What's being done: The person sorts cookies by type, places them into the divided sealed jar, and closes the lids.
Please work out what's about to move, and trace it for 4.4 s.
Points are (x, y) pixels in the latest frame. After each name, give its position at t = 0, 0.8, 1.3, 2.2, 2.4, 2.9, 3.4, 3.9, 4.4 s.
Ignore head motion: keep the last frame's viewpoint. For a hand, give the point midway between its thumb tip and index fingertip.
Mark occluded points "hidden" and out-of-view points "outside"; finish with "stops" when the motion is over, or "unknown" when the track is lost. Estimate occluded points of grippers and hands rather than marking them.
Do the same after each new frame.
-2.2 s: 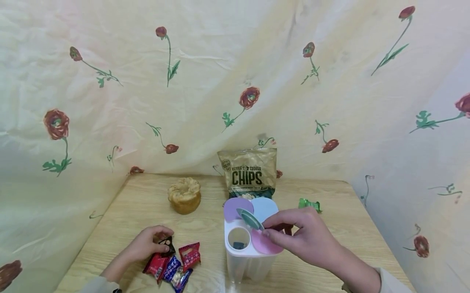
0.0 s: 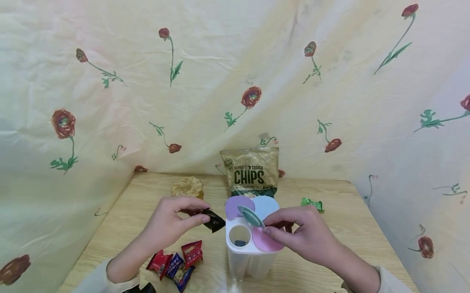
black cookie packet: (212, 221) (234, 226) (239, 233) (240, 237) (240, 238) hidden hidden hidden hidden
left hand: (218, 214) (237, 220) (247, 227) (246, 233) (246, 234) (247, 229) (256, 209) (262, 217) (255, 221)

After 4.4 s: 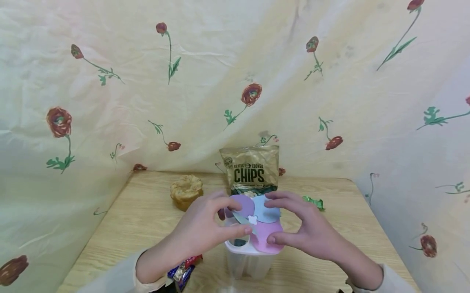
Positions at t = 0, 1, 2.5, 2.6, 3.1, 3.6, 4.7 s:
left hand: (255, 221) (242, 230) (243, 214) (242, 214) (239, 211) (227, 222) (225, 260)
right hand: (273, 223) (279, 222) (278, 222) (279, 223) (278, 221) (282, 200) (284, 205)

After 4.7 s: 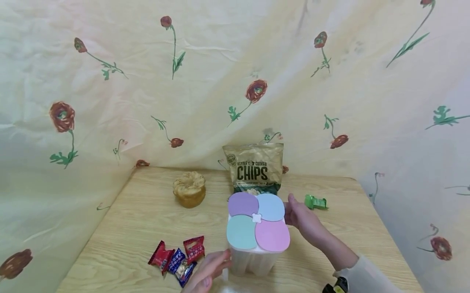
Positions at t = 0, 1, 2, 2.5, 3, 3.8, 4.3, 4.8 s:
divided plastic jar with four pastel flip lids: (256, 234) (257, 225) stops
left hand: (228, 259) (236, 232) (242, 221) (237, 218) (233, 216) (243, 225) stops
right hand: (288, 204) (299, 222) (291, 241) (296, 226) (296, 215) (274, 211) (272, 215) (271, 217)

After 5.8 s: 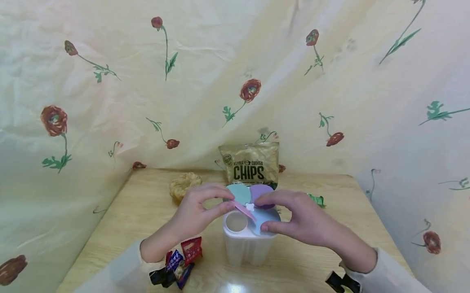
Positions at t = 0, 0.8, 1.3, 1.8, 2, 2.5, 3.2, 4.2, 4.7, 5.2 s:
left hand: (242, 204) (251, 198) (244, 195) (215, 197) (209, 212) (202, 230) (203, 241) stops

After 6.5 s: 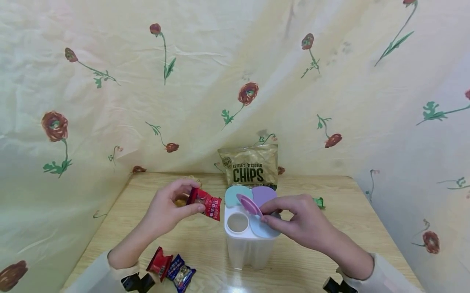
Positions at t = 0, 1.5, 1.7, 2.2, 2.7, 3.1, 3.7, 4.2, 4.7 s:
red cookie packet: (205, 203) (235, 218) (236, 219) (236, 219) (237, 222) (239, 223) (241, 227) hidden hidden
left hand: (210, 197) (250, 214) (250, 217) (252, 220) (246, 220) (245, 223) (246, 223) (219, 214) (179, 219)

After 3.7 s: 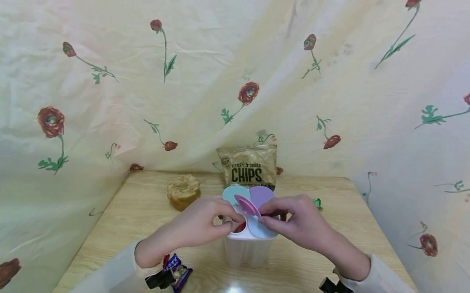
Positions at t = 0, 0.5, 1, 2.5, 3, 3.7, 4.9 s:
red cookie packet: (156, 263) (156, 263) (156, 263) (156, 261) (155, 258) (163, 234) (227, 207)
left hand: (245, 224) (217, 213) (177, 219) (167, 250) (165, 246) (168, 222) (232, 200)

